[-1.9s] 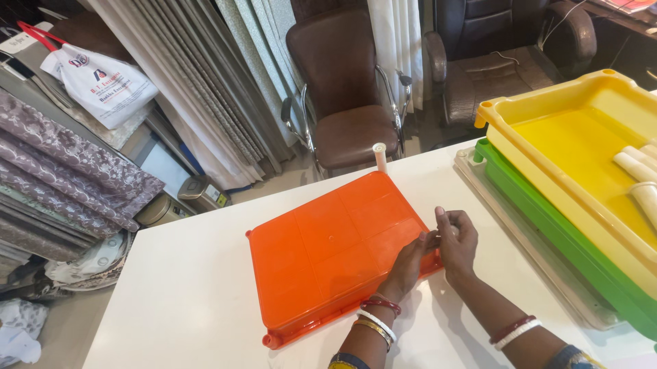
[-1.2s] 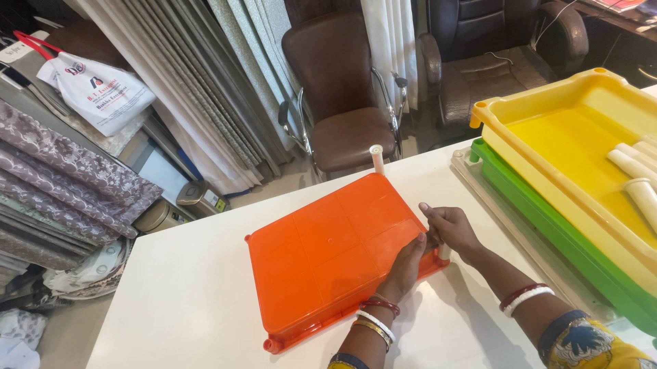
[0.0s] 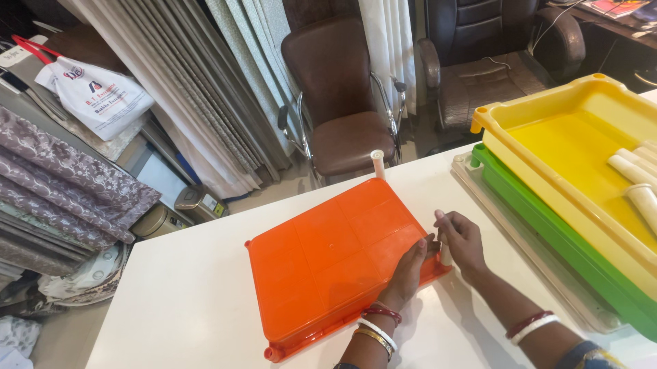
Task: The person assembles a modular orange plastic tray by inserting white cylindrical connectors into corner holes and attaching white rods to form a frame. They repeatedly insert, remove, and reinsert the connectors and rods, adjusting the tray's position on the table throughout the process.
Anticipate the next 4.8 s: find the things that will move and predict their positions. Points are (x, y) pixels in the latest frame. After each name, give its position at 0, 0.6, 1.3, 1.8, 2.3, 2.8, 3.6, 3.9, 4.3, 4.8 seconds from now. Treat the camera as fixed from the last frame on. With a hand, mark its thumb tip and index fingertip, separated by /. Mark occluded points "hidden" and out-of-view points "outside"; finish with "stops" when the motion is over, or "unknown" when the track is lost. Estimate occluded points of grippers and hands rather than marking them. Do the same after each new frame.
orange plastic tray: (337, 262) (337, 263) (335, 263) (335, 264) (349, 256) (349, 256) (338, 280) (336, 276) (334, 269) (337, 263)
short white cylindrical connector: (446, 250) (454, 245) (451, 244) (446, 253) (642, 224) (639, 242) (639, 242) (639, 242) hidden hidden
short white cylindrical connector: (378, 164) (378, 164) (378, 164) (378, 164) (378, 164) (378, 164) (378, 164) (378, 164) (383, 161) (390, 156)
left hand: (419, 237)/(439, 234) (422, 239)/(438, 237) (421, 238)/(442, 247) (422, 231)/(450, 244) outside (595, 272)/(577, 232) (438, 319)/(424, 301) (427, 273)/(408, 245) (428, 230)/(405, 198) (431, 242)/(416, 202)
right hand: (440, 214)/(437, 232) (445, 219)/(440, 237) (440, 249)/(451, 238) (454, 250)/(449, 244) outside (566, 263)/(579, 256) (436, 304)/(447, 285) (417, 216)/(424, 194) (400, 192)/(414, 190) (395, 191)/(407, 185)

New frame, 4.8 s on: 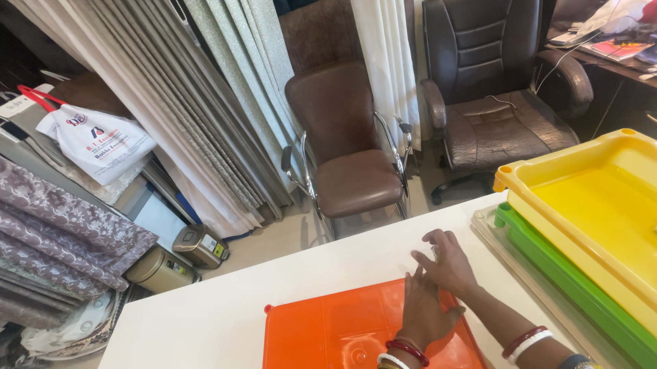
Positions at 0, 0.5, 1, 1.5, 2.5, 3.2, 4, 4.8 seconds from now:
orange plastic tray: (361, 351) (362, 360) outside outside outside (367, 368) outside (364, 368)
short white cylindrical connector: (434, 253) (441, 266) (448, 279) (454, 292) (457, 285) (454, 287) hidden (444, 282)
left hand: (461, 312)/(440, 264) (455, 314)/(436, 265) (457, 315)/(439, 269) (460, 324)/(437, 269) (466, 327)/(441, 273) stops
right hand: (417, 252)/(428, 244) (429, 225)/(431, 250) (425, 261)/(446, 259) (435, 229)/(432, 255) (419, 243)/(438, 265) (431, 238)/(437, 258) (438, 229)/(435, 260) (442, 231)/(438, 259)

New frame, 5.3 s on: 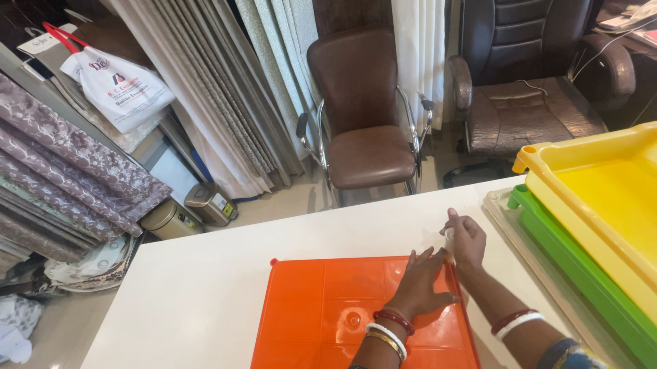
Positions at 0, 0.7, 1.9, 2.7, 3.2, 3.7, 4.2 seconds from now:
right hand: (445, 213)/(443, 231) (448, 221)/(447, 234) (441, 250)/(454, 234) (444, 247)/(452, 236) (443, 246)/(456, 234) (451, 250)/(447, 234) (453, 249)/(444, 243)

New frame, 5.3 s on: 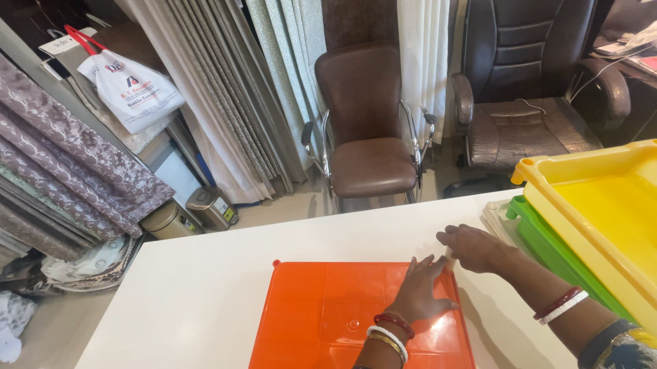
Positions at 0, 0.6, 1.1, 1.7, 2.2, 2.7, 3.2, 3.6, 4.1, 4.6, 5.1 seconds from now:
orange plastic tray: (357, 328) (356, 328) (355, 328) (361, 323) (361, 323) (363, 334) (374, 326) (371, 313) (377, 313) (374, 321) (378, 311)
short white cylindrical connector: (450, 256) (449, 255) (466, 253) (648, 256) hidden hidden hidden hidden hidden hidden hidden
left hand: (458, 309)/(443, 259) (457, 311)/(445, 263) (461, 286)/(440, 252) outside/(644, 250) outside (345, 350)/(319, 335) (299, 326)/(277, 311) (288, 283)/(283, 294) (217, 329)/(261, 311) (286, 349)/(293, 334) (360, 361)/(348, 339)
right hand: (452, 256)/(443, 243) (466, 253)/(441, 242) (473, 260)/(475, 246) (634, 287)/(655, 258) outside outside/(455, 337) (449, 320)/(478, 320) (460, 266)/(493, 277) (538, 293)/(489, 277) (474, 325)/(486, 299) (384, 361)/(388, 323)

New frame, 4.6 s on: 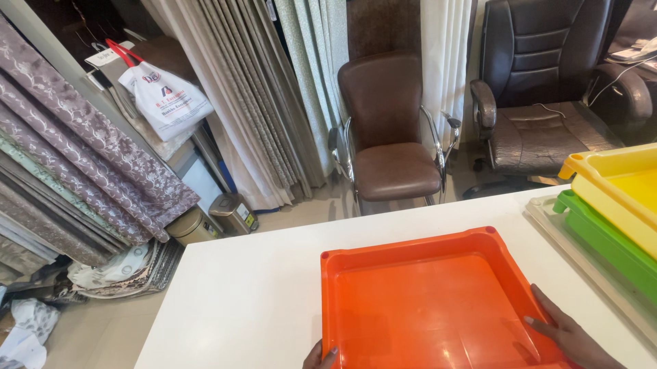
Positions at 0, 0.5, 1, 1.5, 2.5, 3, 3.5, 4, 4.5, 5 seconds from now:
orange plastic tray: (429, 307) (432, 299) (437, 305) (424, 299) (458, 259) (452, 253) (463, 244) (471, 228) (471, 219) (471, 217)
left hand: (338, 338)/(341, 325) (413, 349)/(400, 328) outside/(425, 351) (463, 361)/(450, 345) (436, 262)/(432, 248) (435, 259)/(430, 247) (402, 293)/(398, 247) (419, 287)/(403, 233) (401, 278)/(374, 233) (425, 266)/(367, 200)
right hand: (526, 314)/(533, 290) (434, 351)/(434, 315) (447, 357)/(447, 334) (490, 356)/(481, 340) (463, 297)/(444, 250) (471, 276)/(434, 247) (485, 262)/(452, 229) (447, 269)/(418, 229) (434, 269)/(410, 217) (420, 264)/(387, 205)

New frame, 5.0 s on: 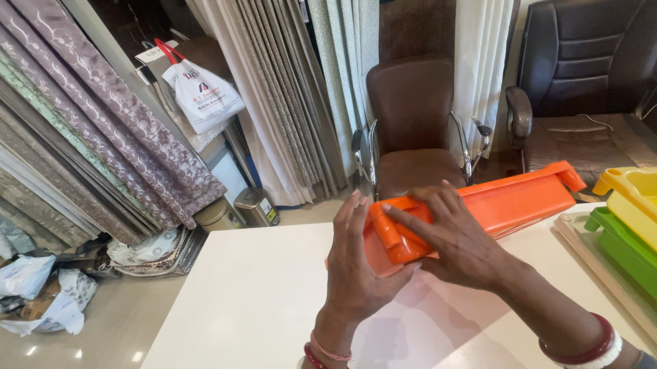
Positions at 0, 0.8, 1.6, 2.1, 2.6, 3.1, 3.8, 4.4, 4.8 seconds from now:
orange plastic tray: (462, 220) (441, 221) (491, 277) (468, 286) (471, 276) (477, 271) (471, 266) (477, 267) (506, 268)
left hand: (417, 265)/(363, 197) (402, 294)/(363, 244) (387, 309)/(381, 297) (382, 322)/(384, 322) (391, 310)/(373, 309) (386, 332)/(386, 310) (391, 334)/(382, 305) (398, 333)/(389, 320) (582, 312)/(581, 288)
right hand: (415, 264)/(385, 204) (490, 183)/(496, 115) (396, 283)/(391, 238) (395, 350)/(390, 307) (406, 341)/(396, 302) (411, 332)/(403, 302) (477, 320)/(474, 300) unknown

